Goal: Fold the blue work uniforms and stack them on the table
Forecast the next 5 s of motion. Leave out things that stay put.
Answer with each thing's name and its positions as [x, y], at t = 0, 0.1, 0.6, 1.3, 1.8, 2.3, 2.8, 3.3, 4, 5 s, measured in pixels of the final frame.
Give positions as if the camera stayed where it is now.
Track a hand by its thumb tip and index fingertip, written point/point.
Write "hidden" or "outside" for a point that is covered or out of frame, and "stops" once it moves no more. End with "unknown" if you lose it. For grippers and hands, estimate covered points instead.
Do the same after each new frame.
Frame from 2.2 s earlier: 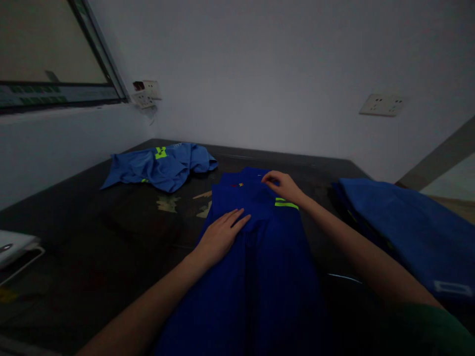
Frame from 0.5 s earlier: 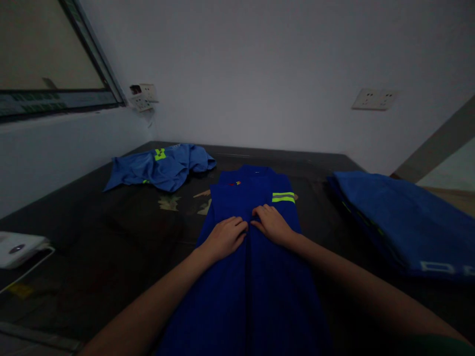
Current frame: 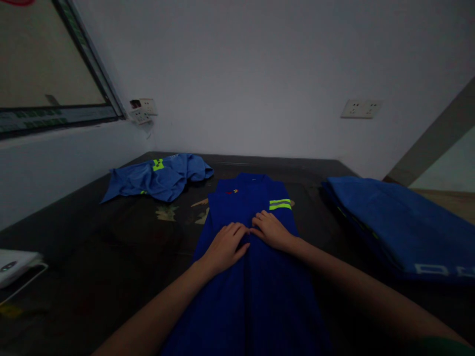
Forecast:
left hand: [247, 245]/[251, 236] [250, 247]/[258, 233] [251, 237]/[256, 234] [251, 242]/[257, 239] [244, 235]/[247, 224] [248, 244]/[252, 234] [251, 237]/[253, 238] [249, 233]/[254, 232] [248, 227]/[250, 224] [245, 246]/[249, 249]
right hand: [249, 228]/[253, 228] [252, 215]/[254, 216] [258, 187]/[260, 184] [261, 186]/[260, 183] [256, 228]/[256, 231] [263, 235]/[258, 232] [261, 230]/[258, 228] [259, 233]/[258, 233] [254, 228]/[252, 227] [250, 229]/[250, 227]

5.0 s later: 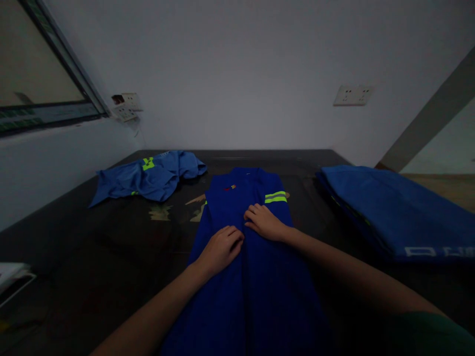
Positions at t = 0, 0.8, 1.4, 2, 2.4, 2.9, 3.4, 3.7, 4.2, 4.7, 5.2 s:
left hand: [241, 241]/[245, 244] [246, 223]/[243, 229] [245, 226]/[251, 216] [246, 224]/[247, 221] [248, 227]/[245, 228] [246, 228]/[244, 227] [247, 233]/[260, 223] [247, 237]/[258, 221] [244, 240]/[257, 225] [229, 344]/[259, 319] outside
right hand: [245, 224]/[245, 221] [264, 197]/[261, 190] [259, 194]/[257, 186] [263, 181]/[261, 176] [259, 178]/[261, 178] [259, 177]/[258, 175] [247, 199]/[255, 188] [248, 198]/[253, 187] [257, 197]/[256, 189] outside outside

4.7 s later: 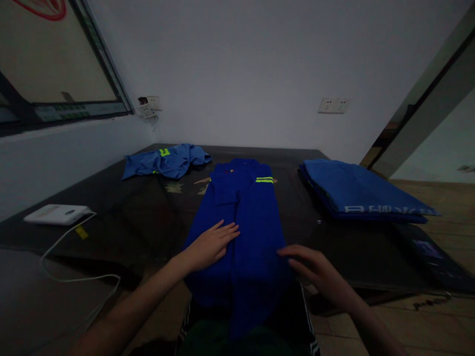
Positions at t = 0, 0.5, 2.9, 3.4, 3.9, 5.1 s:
dark royal blue work shirt: [239, 227] [239, 227] hidden [263, 219] [253, 220] [252, 220]
left hand: [223, 247]/[242, 236] [239, 306]/[238, 294] unknown
right hand: [288, 259]/[278, 256] [278, 290]/[274, 281] unknown

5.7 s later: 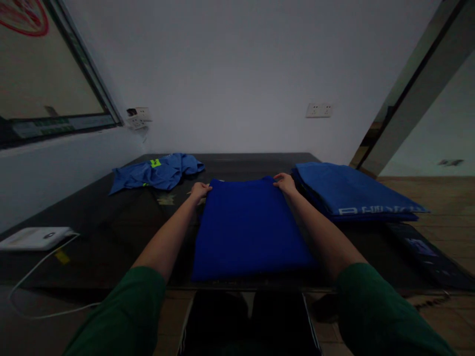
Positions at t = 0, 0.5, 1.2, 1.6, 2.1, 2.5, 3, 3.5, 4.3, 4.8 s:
left hand: [213, 189]/[209, 191] [219, 189]/[218, 182] [213, 192]/[213, 186] [232, 228]/[236, 217] [228, 234]/[226, 220] [245, 260]/[245, 238] [225, 264]/[225, 241] [207, 242]/[210, 236] [214, 192]/[210, 194] [211, 190]/[206, 192]
right hand: [274, 185]/[274, 180] [267, 188]/[264, 180] [275, 191]/[280, 185] [257, 228]/[254, 216] [273, 226]/[273, 212] [257, 249]/[262, 229] [283, 247]/[285, 229] [292, 243]/[291, 229] [274, 190]/[276, 192] [276, 186]/[277, 188]

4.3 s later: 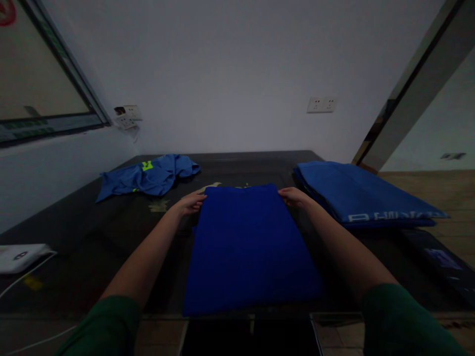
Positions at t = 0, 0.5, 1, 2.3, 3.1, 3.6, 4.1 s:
dark royal blue work shirt: [247, 244] [246, 242] [248, 245] [248, 230] [330, 184] [365, 188] [361, 191]
left hand: [210, 197]/[206, 199] [207, 195]/[201, 198] [214, 197]/[213, 185] [209, 202]/[209, 202] [273, 161]/[261, 141] [316, 167]/[307, 156] [313, 174]/[306, 162]
right hand: [276, 193]/[277, 196] [277, 189]/[279, 191] [268, 189]/[268, 180] [296, 232]/[288, 218] [368, 170]/[357, 156] [423, 180]/[409, 180] [418, 183]/[405, 180]

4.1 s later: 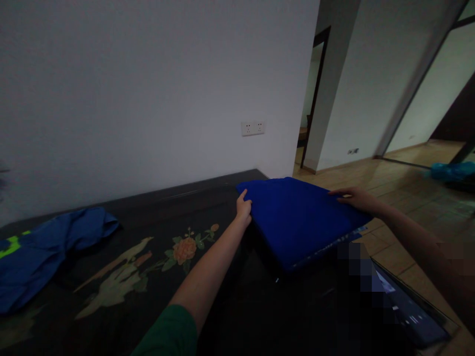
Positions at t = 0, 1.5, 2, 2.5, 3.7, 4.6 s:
dark royal blue work shirt: [297, 218] [277, 213] stops
light blue work shirt with neon stripes: [45, 252] [36, 264] [105, 289] outside [192, 336] [199, 324]
left hand: [254, 203]/[246, 190] [45, 296]/[55, 289] outside/[158, 352] unknown

